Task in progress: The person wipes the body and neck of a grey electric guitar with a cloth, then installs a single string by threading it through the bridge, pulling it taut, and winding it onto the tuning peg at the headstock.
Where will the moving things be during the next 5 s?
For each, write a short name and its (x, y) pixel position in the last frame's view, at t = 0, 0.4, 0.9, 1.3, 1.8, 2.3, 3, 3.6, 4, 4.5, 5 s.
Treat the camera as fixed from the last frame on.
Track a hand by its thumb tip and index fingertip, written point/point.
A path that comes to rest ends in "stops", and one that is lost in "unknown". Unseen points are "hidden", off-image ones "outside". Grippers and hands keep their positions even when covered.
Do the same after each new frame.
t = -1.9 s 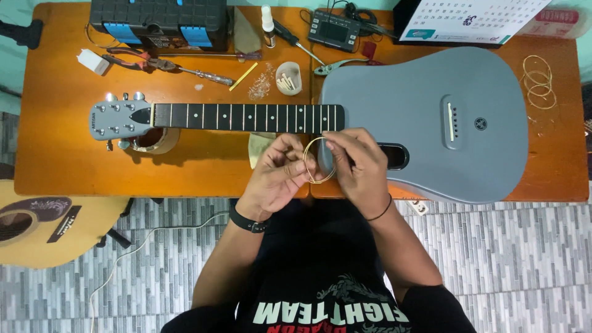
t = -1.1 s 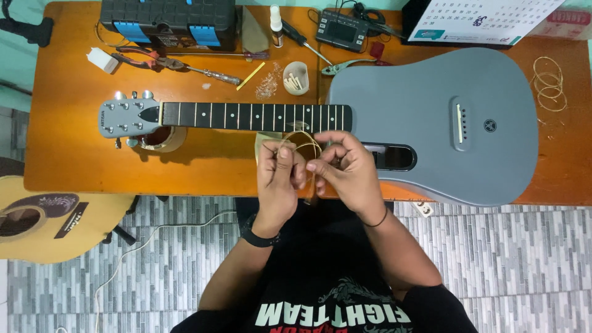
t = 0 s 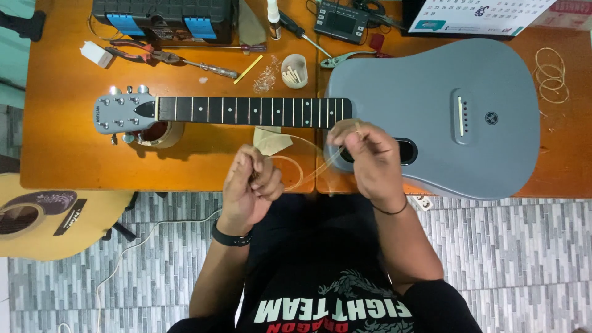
bronze guitar string: (301, 165) (276, 157) (252, 207) (316, 198) (323, 165) (310, 112) (378, 65) (376, 113) (397, 113) (369, 122) (337, 136)
left hand: (243, 156)/(255, 169) (202, 162)/(238, 166) (119, 197)/(112, 186) (318, 173)/(315, 171) (152, 192)/(146, 192) unknown
right hand: (347, 133)/(341, 145) (406, 132)/(392, 137) (360, 183)/(348, 178) (326, 178)/(323, 170) (517, 130)/(508, 125) (509, 109)/(499, 106) (441, 116)/(441, 111) (458, 127)/(458, 126) (483, 131)/(482, 124) (373, 171)/(380, 138) (462, 183)/(453, 177)

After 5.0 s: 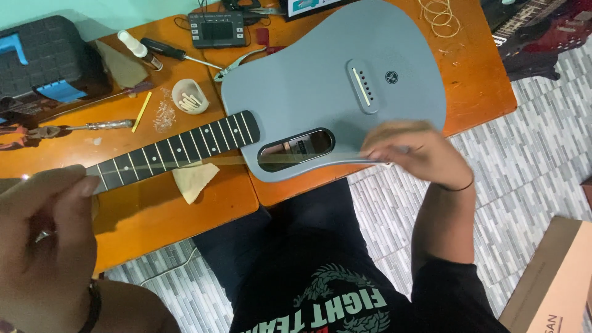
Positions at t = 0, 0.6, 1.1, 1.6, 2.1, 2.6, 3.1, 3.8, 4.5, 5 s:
bronze guitar string: (227, 164) (259, 113) (258, 112) (258, 114) (272, 132) (231, 127) (203, 141) (223, 168) (238, 195) (230, 173)
left hand: (85, 178)/(77, 173) (137, 150)/(123, 153) (132, 148)/(123, 152) (138, 149)/(132, 153) (197, 162)/(182, 134) (74, 168)/(86, 171) (17, 203)/(27, 204) (28, 224)/(11, 202) (345, 104)/(350, 96) (340, 111)/(343, 127)
right hand: (375, 156)/(363, 154) (383, 87)/(376, 89) (377, 94)/(372, 91) (371, 97)/(372, 96) (367, 96)/(366, 97) (366, 99)/(365, 97) (369, 101)/(366, 98) (369, 102)/(366, 99) (371, 100)/(366, 99) (217, 91)/(218, 86)

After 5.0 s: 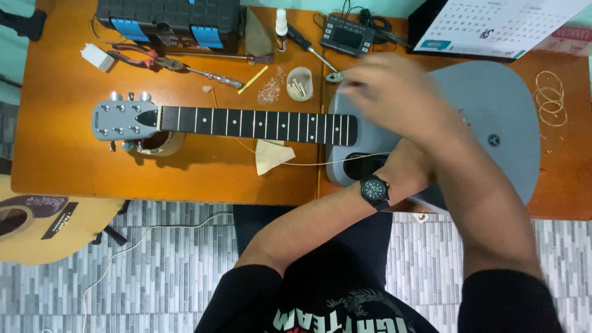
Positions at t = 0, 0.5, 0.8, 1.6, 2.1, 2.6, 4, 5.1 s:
bronze guitar string: (301, 165) (305, 172) (305, 166) (320, 160) (349, 148) (366, 151) (378, 147) (370, 144)
white bridge pin: hidden hidden hidden (439, 59) (516, 151) (505, 155) (489, 157) (480, 156)
left hand: (429, 153)/(428, 168) (440, 156)/(437, 166) (424, 165)/(418, 170) (395, 160)/(407, 151) (429, 146)/(431, 139) (458, 141)/(460, 135) (496, 142)/(503, 145) (493, 143)/(504, 140)
right hand: (349, 92)/(349, 88) (307, 80)/(308, 84) (312, 83)/(316, 84) (425, 70)/(438, 68) (496, 150)/(501, 142) (491, 152)/(494, 146) (484, 153)/(481, 154) (479, 153)/(477, 152)

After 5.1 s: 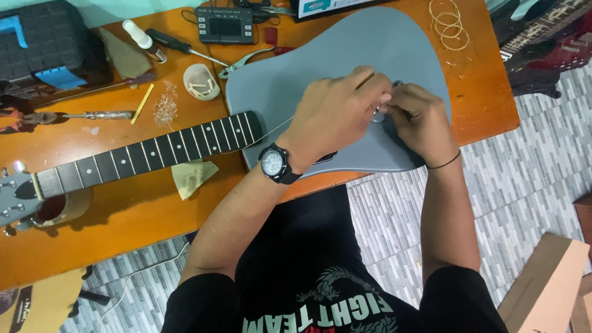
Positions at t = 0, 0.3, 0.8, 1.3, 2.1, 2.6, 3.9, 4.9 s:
bronze guitar string: (264, 138) (261, 139) (260, 141) (256, 141) (246, 135) (152, 158) (111, 190) (141, 182)
pale yellow cloth: (192, 178) (192, 178) (192, 178) (192, 178) (192, 178) outside outside outside
left hand: (378, 96)/(383, 91) (375, 93)/(380, 88) (358, 105)/(362, 107) (338, 104)/(337, 108) (187, 154)/(191, 150) outside outside outside
right hand: (383, 104)/(380, 105) (383, 106)/(380, 108) (386, 105)/(378, 108) (379, 104)/(377, 109) (383, 108)/(385, 107) (326, 117)/(322, 99) (109, 189)/(103, 193) outside

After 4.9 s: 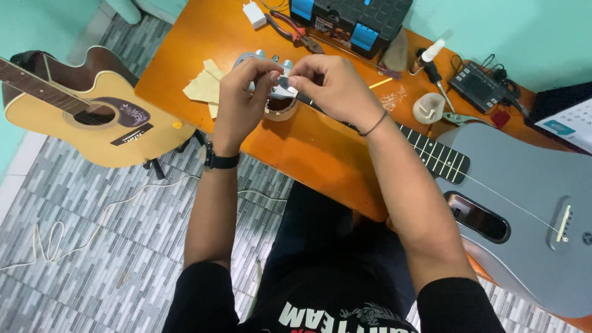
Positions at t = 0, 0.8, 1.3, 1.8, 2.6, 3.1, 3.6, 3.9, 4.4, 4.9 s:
bronze guitar string: (407, 144) (397, 142) (399, 128) (399, 131) (401, 129) (402, 131) (402, 132) (402, 132) (402, 149) (404, 150)
left hand: (274, 70)/(279, 74) (265, 63)/(262, 74) (268, 72)/(263, 81) (258, 76)/(258, 74) (264, 91)/(267, 89) (264, 90)/(267, 88) (265, 90)/(268, 87) (265, 90)/(268, 87) (261, 93)/(260, 94) (262, 95)/(260, 99)
right hand: (290, 78)/(289, 85) (264, 74)/(261, 75) (270, 74)/(272, 78) (278, 77)/(282, 86) (285, 82)/(287, 80) (288, 81)/(290, 81) (287, 79)/(291, 80) (282, 82)/(286, 83) (284, 91)/(290, 91) (280, 83)/(287, 83)

